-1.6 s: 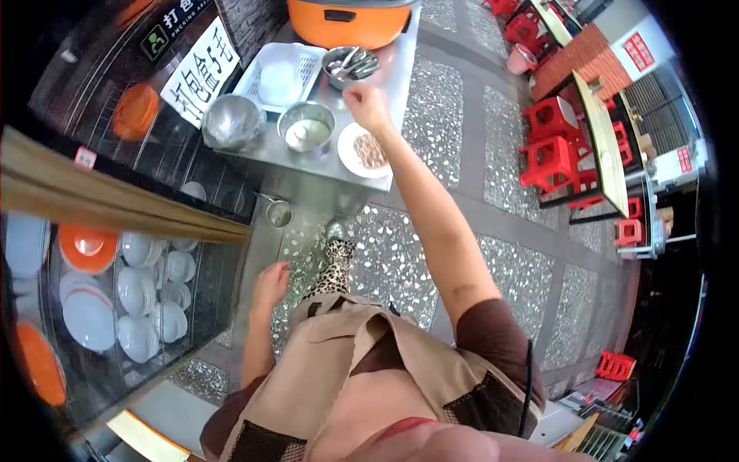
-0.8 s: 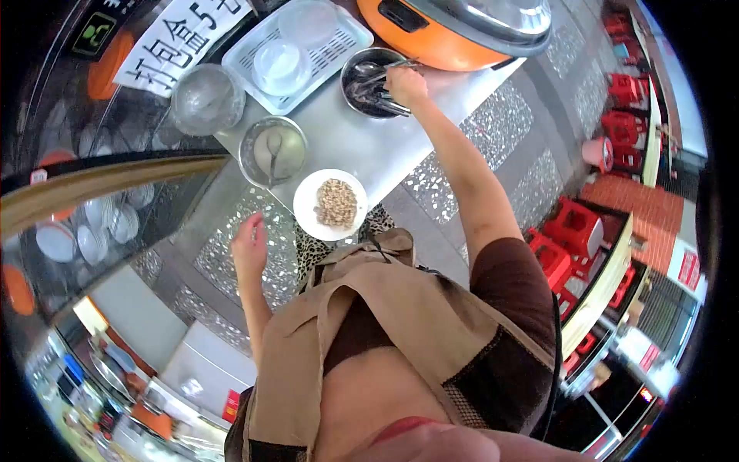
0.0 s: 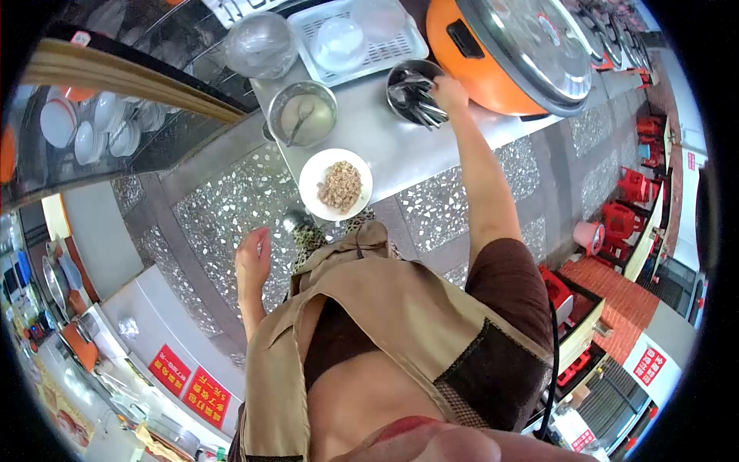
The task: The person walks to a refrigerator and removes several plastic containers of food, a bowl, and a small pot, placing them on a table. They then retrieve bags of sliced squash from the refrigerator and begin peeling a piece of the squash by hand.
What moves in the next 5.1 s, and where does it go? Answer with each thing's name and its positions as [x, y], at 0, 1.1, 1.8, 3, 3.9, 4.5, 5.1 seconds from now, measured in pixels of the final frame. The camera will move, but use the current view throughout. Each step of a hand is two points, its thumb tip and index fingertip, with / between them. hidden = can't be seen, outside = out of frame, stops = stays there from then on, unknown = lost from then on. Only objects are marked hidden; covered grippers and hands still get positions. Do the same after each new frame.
pair of metal spoons: [423, 84] [68, 289] [42, 271] hidden hidden hidden hidden
left hand: [266, 237]/[264, 228] [86, 302]/[86, 300] [51, 278]/[52, 278] [48, 242]/[43, 237] [353, 338]/[364, 339] [490, 285]/[491, 282] [625, 234]/[627, 234]
right hand: [435, 90]/[435, 86] [69, 292]/[74, 295] [41, 276]/[44, 276] [72, 280]/[74, 277] [335, 390]/[333, 384] [521, 352]/[518, 353] [604, 273]/[604, 273]

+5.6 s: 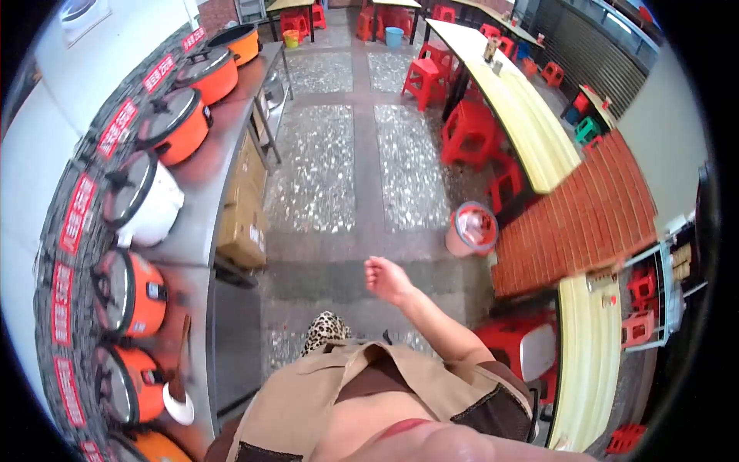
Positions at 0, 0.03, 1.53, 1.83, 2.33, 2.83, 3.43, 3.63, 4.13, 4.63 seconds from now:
left-hinged glass refrigerator door: hidden hidden hidden [255, 15] [255, 15] [255, 15] [255, 15] [255, 15] [255, 15] outside
left hand: [274, 363]/[274, 358] [274, 365]/[274, 361] [291, 55]/[291, 57] [278, 24]/[278, 26] [253, 58]/[254, 61] [236, 15]/[236, 16] [231, 13]/[231, 14] outside outside outside
right hand: [374, 259]/[372, 266] [362, 241]/[360, 248] [311, 19]/[311, 20] [310, 14]/[309, 14] [259, 11]/[259, 12] [264, 10]/[263, 10] [244, 2]/[244, 3] outside outside outside

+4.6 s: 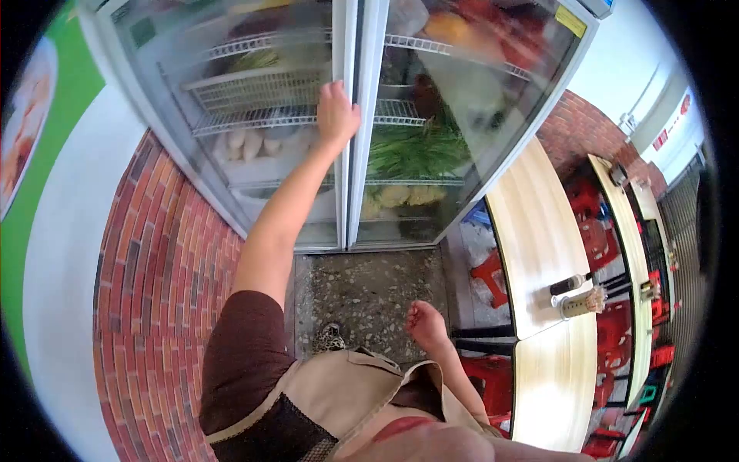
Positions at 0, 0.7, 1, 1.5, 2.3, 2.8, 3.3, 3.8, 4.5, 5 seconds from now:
left-hinged glass refrigerator door: [263, 110] [176, 184] [115, 238] [95, 214] stops
clear container of yellow millet: hidden hidden [270, 2] [270, 2] [251, 12] [341, 113] [523, 359] [531, 393] [528, 389] [537, 388]
left hand: [357, 108]/[351, 88] [247, 268]/[244, 247] [123, 342]/[125, 327] [190, 32]/[177, 25] [201, 5]/outside [255, 89]/[276, 74] [508, 324]/[524, 307] [544, 369]/[547, 364] [533, 399]/[532, 404] [526, 398]/[526, 406]
right hand: [417, 302]/[414, 304] [377, 247]/[373, 252] [334, 229]/[329, 234] outside outside [381, 165]/[416, 134] [513, 403]/[532, 398] [519, 419]/[527, 421] [517, 407]/[513, 409] [525, 395]/[521, 398]

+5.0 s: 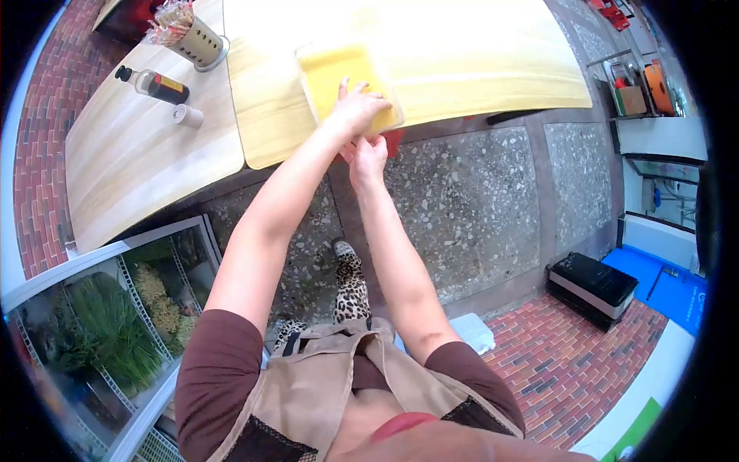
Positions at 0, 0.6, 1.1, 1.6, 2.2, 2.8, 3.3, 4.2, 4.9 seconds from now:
beige container of mixed beans: outside outside outside outside outside outside outside [490, 138] [447, 72]
left hand: [364, 116]/[385, 107] [286, 221]/[275, 209] outside outside outside outside outside [477, 205]/[485, 208] [450, 191]/[458, 174]
right hand: [354, 130]/[363, 129] [289, 160]/[282, 158] [153, 452]/[156, 452] outside outside unknown

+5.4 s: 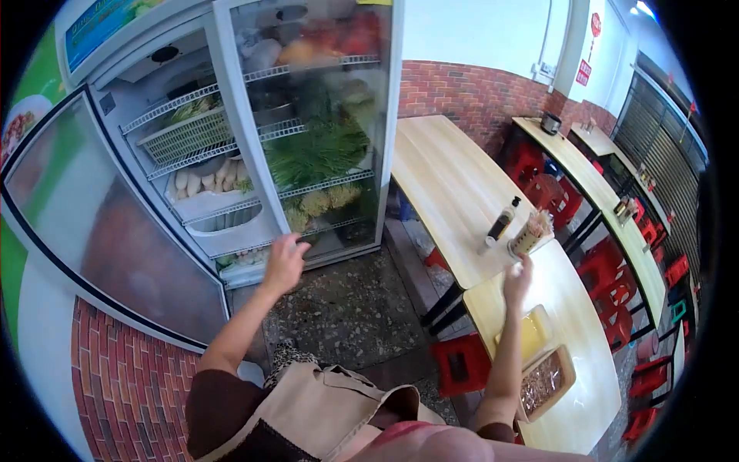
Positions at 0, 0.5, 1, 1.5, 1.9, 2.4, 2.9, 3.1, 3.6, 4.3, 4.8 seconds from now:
clear container of black rice: [194, 83] [194, 83] [192, 84] [179, 93] [174, 79] [196, 137] [399, 341] [477, 417] [536, 440] [551, 422] [551, 422]
left hand: [299, 261]/[303, 248] [143, 149]/[138, 139] [178, 94]/[176, 85] [159, 102]/[157, 98] [149, 88]/[149, 84] [157, 151]/[156, 143] [341, 326]/[341, 328] [433, 407]/[437, 410] [516, 441]/[519, 443] [351, 239]/[357, 237] [192, 80]/[188, 72]
right hand: [509, 268]/[519, 257] [257, 172]/[256, 159] [183, 114]/[182, 107] [186, 78]/[190, 83] [178, 65]/[182, 67] [193, 138]/[201, 134] [382, 385]/[401, 379] [461, 451]/[476, 446] [528, 461]/[534, 459] [551, 362]/[558, 368] [309, 165]/[310, 165]

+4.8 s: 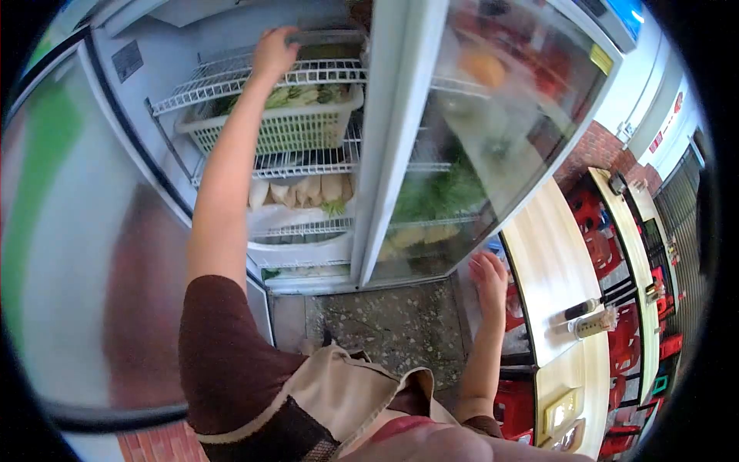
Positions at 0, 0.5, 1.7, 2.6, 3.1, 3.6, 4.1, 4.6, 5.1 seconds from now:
left-hinged glass refrigerator door: [95, 248] [95, 248] [95, 248] [95, 248] [95, 248] [95, 248] [95, 248] [126, 303] [139, 304]
right-hinged glass refrigerator door with yellow sticker: [491, 133] [491, 133] [491, 133] [491, 133] [491, 133] [491, 133] [491, 133] [485, 163] [569, 264]
clear container of green mung beans: [328, 50] [308, 45] [443, 304] outside outside outside hidden hidden hidden
left hand: [298, 45]/[293, 29] [290, 48]/[282, 46] [360, 335]/[371, 332] outside outside [525, 425]/[533, 418] [295, 377]/[292, 371] [100, 436]/[94, 422] [120, 442]/[108, 428]
right hand: [484, 259]/[480, 254] [336, 71]/[341, 63] [467, 368]/[490, 333] outside outside [589, 429]/[598, 426] [443, 200]/[455, 168] [409, 118]/[421, 117] [626, 316]/[619, 297]

